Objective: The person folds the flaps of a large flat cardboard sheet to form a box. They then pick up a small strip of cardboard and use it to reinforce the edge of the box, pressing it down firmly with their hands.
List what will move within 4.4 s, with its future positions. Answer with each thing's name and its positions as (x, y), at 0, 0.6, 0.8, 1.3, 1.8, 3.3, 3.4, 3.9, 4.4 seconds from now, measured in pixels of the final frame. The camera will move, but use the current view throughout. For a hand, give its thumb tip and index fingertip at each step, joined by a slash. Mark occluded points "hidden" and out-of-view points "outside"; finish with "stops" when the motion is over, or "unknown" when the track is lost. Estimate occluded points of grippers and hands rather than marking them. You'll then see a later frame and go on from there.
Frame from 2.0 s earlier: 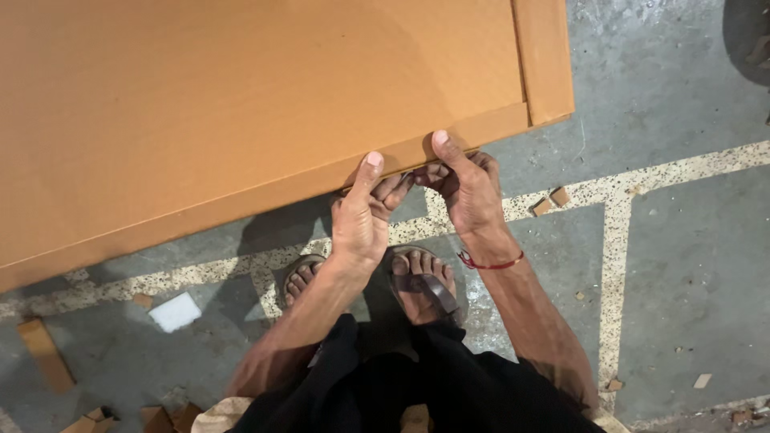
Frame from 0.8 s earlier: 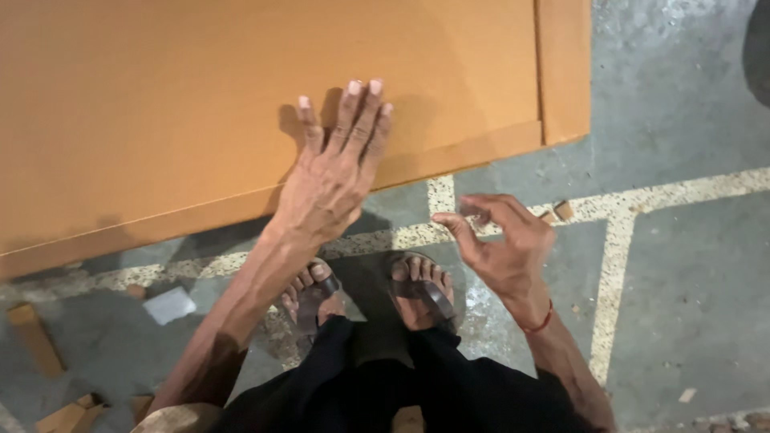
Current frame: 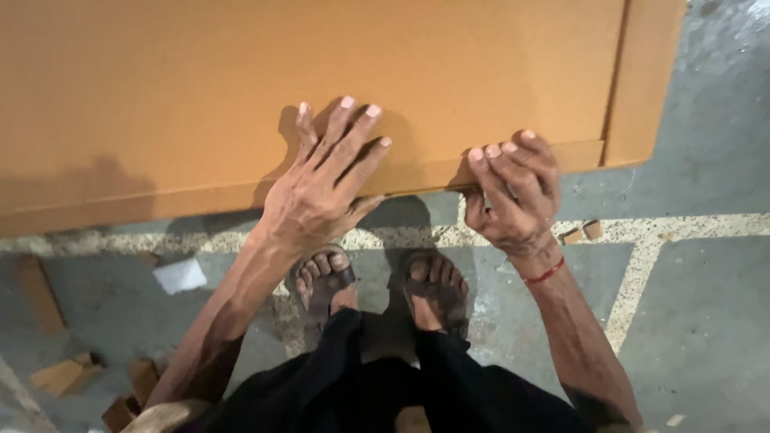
left hand: (386, 197)/(388, 135) (381, 171)/(379, 167) (382, 174)/(381, 170) (386, 174)/(390, 159) (388, 180)/(385, 152) (387, 183)/(384, 160) (386, 185)/(384, 159) (397, 195)/(381, 154) (435, 153)/(472, 95)
right hand: (484, 174)/(473, 154) (473, 167)/(470, 153) (458, 173)/(470, 154) (419, 174)/(425, 161) (444, 180)/(426, 162) (549, 169)/(520, 145) (513, 186)/(514, 146) (529, 162)/(511, 144) (506, 173)/(514, 144)

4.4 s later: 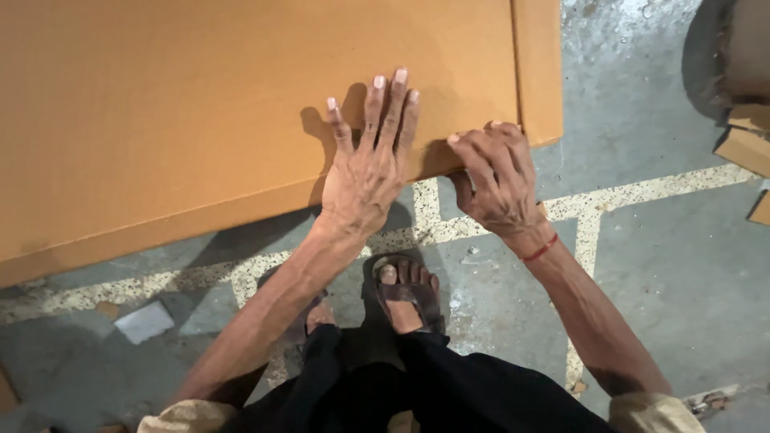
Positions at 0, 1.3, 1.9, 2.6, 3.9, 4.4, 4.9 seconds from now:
left hand: (385, 152)/(409, 93) (392, 154)/(406, 93) (392, 157)/(401, 98) (386, 163)/(398, 103) (389, 163)/(401, 101) (389, 160)/(401, 98) (356, 194)/(370, 128)
right hand: (452, 163)/(453, 134) (459, 142)/(418, 80) (451, 192)/(416, 98) (466, 188)/(415, 106) (466, 165)/(410, 106) (457, 150)/(422, 96) (476, 148)/(424, 89)

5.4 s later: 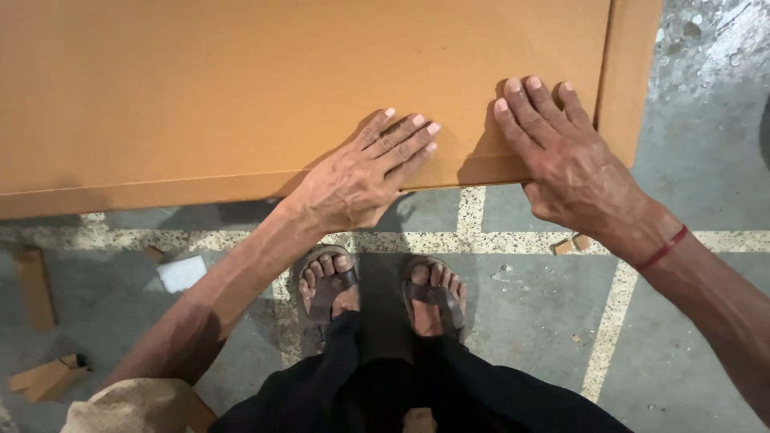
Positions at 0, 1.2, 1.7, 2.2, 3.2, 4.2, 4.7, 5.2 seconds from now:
left hand: (394, 184)/(430, 142) (398, 183)/(425, 135) (397, 180)/(426, 136) (398, 180)/(430, 136) (406, 184)/(439, 137) (387, 167)/(450, 106) (423, 149)/(431, 93) (431, 156)/(437, 93)
right hand: (536, 176)/(504, 101) (506, 165)/(511, 140) (488, 167)/(510, 134) (488, 164)/(494, 136) (434, 178)/(451, 135) (424, 173)/(447, 132) (394, 197)/(434, 138) (434, 183)/(440, 142)

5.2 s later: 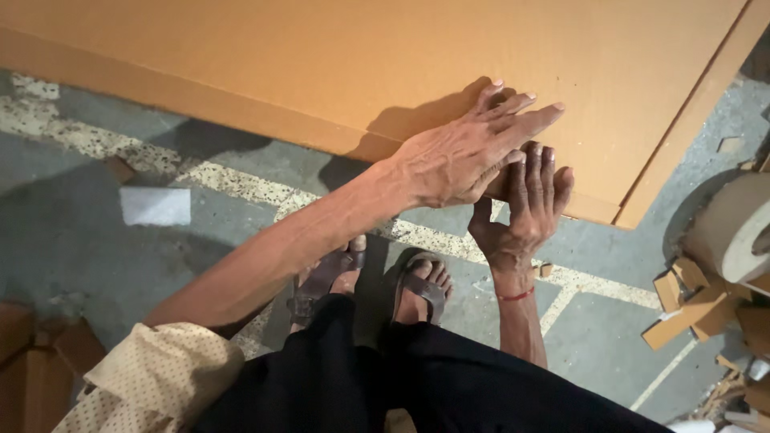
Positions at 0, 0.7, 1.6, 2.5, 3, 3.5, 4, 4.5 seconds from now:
left hand: (514, 162)/(554, 102) (480, 195)/(539, 139) (466, 191)/(508, 131) (465, 188)/(494, 144) (474, 185)/(499, 145) (477, 185)/(502, 143) (485, 185)/(510, 148) (483, 182)/(511, 145)
right hand: (493, 188)/(520, 150) (513, 189)/(544, 155) (573, 190)/(586, 153) (594, 192)/(600, 154) (591, 197)/(599, 157) (588, 196)/(605, 159) (584, 200)/(602, 160) (591, 197)/(602, 160)

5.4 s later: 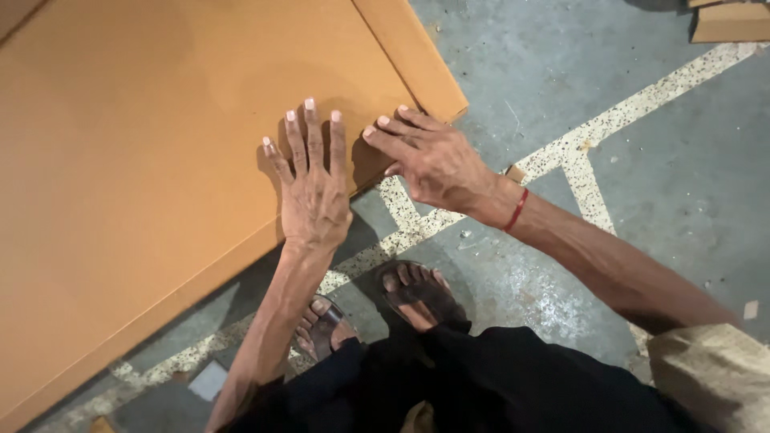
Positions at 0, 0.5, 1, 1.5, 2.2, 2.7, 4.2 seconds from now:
left hand: (338, 175)/(331, 111) (349, 192)/(357, 119) (347, 197)/(358, 125) (341, 196)/(352, 125) (343, 193)/(350, 122) (339, 197)/(337, 124) (309, 214)/(290, 170)
right hand: (392, 169)/(374, 136) (402, 191)/(393, 192) (394, 169)/(389, 190) (389, 204)/(402, 195) (427, 155)/(425, 118) (417, 158)/(405, 120) (385, 171)/(362, 159)

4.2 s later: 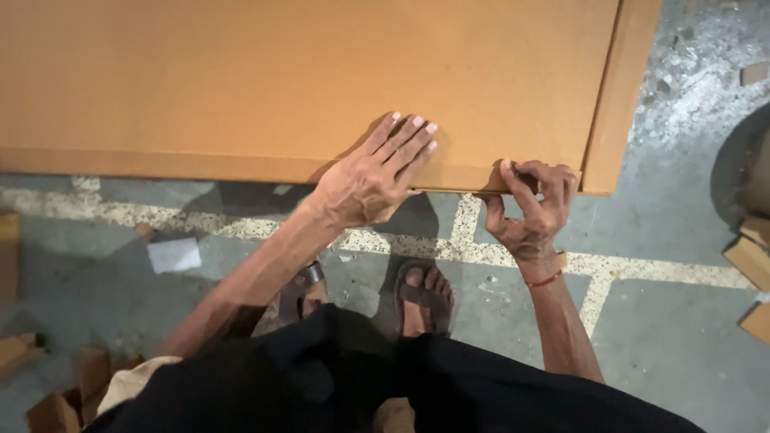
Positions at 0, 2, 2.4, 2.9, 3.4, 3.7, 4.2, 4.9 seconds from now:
small folded cardboard strip: (8, 256) (8, 256) (8, 256) (105, 309) (89, 311) (33, 352) outside outside
left hand: (414, 185)/(427, 140) (177, 319)/(167, 315) (115, 327)/(79, 355) (134, 292)/(107, 293) (136, 298)/(102, 299) (89, 322)/(71, 329) outside (28, 219)/outside
right hand: (498, 191)/(502, 168) (469, 170)/(474, 149) (477, 173)/(478, 149) (478, 165)/(473, 138) (493, 149)/(484, 118) (492, 159)/(477, 127) (271, 226)/(205, 199) (216, 183)/(206, 170)

